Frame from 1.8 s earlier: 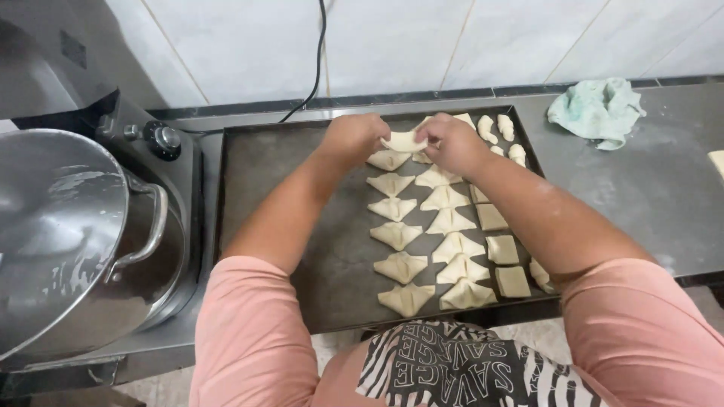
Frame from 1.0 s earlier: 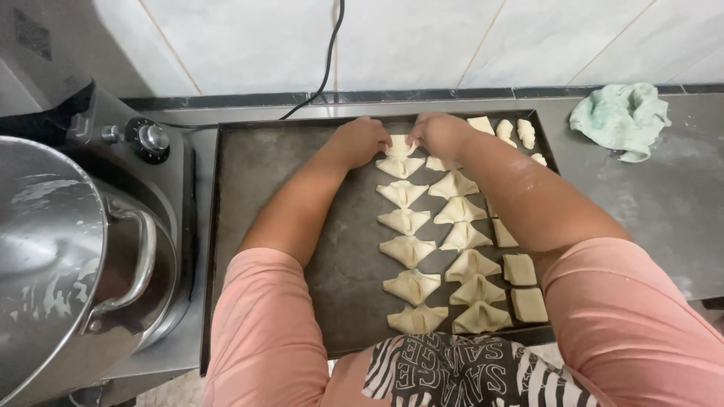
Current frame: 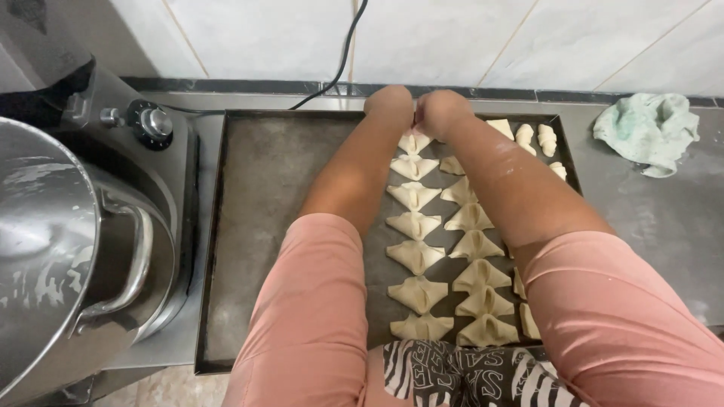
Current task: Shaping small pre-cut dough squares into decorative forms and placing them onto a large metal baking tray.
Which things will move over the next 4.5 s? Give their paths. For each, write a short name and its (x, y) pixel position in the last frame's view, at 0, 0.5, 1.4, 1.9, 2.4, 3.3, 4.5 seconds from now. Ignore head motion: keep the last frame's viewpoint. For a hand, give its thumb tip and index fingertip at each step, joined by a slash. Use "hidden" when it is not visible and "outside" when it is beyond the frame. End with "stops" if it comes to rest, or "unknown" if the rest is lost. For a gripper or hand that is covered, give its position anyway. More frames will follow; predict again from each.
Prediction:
pale dough square: hidden hidden outside outside outside outside (403, 181)
left hand: (410, 120)/(403, 116) (407, 109)/(408, 107) (406, 102)/(398, 98) (548, 344)/(547, 342) (459, 387)/(457, 387) outside/(692, 393) (390, 173)/(387, 161)
right hand: (416, 129)/(420, 122) (418, 127)/(420, 114) outside outside outside outside (422, 187)/(424, 176)

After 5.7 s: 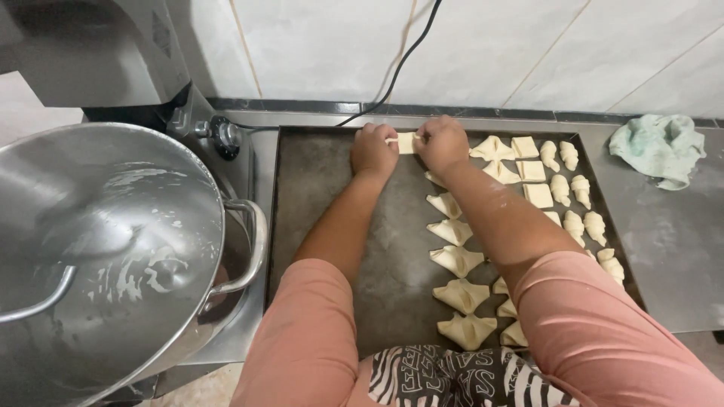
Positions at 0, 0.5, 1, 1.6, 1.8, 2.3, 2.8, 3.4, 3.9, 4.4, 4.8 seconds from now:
pale dough square: outside outside outside outside outside outside outside outside outside (470, 221) (397, 173)
left hand: (393, 143)/(393, 139) (400, 150)/(395, 155) (395, 165)/(398, 151) (391, 169)/(391, 150) (388, 167)/(390, 153) (672, 213)/(675, 208) outside/(706, 193) outside outside (449, 213)/(444, 201) (379, 164)/(370, 159)
right hand: (418, 140)/(422, 138) (415, 158)/(415, 152) (409, 162)/(408, 163) (493, 231)/(489, 213) (654, 270)/(655, 260) outside/(723, 288) outside outside outside (491, 216)/(493, 207) (413, 170)/(422, 165)

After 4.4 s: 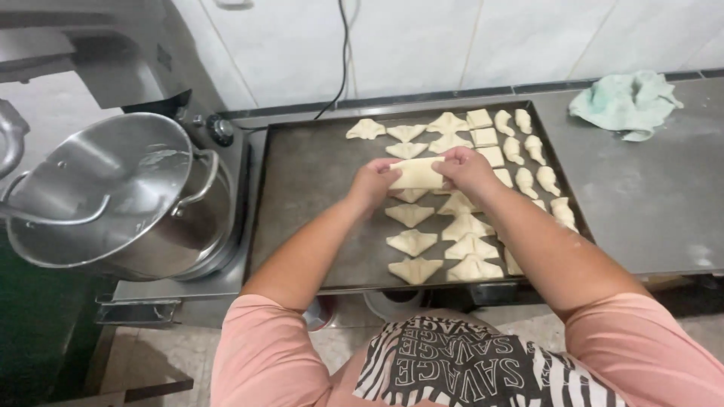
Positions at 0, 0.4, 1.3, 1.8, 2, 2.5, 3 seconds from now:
pale dough square: (416, 173) (365, 147) (366, 145) (368, 144) (366, 143) stops
left hand: (404, 172)/(402, 164) (355, 145)/(350, 143) (358, 146)/(355, 146) (365, 162)/(364, 161) (366, 165)/(368, 158) (361, 168)/(359, 165) (436, 158)/(447, 142)
right hand: (435, 168)/(440, 162) (377, 142)/(385, 139) (376, 143)/(378, 140) (372, 165)/(372, 154) (372, 161)/(373, 159) (375, 164)/(378, 161) (689, 233)/(691, 228)

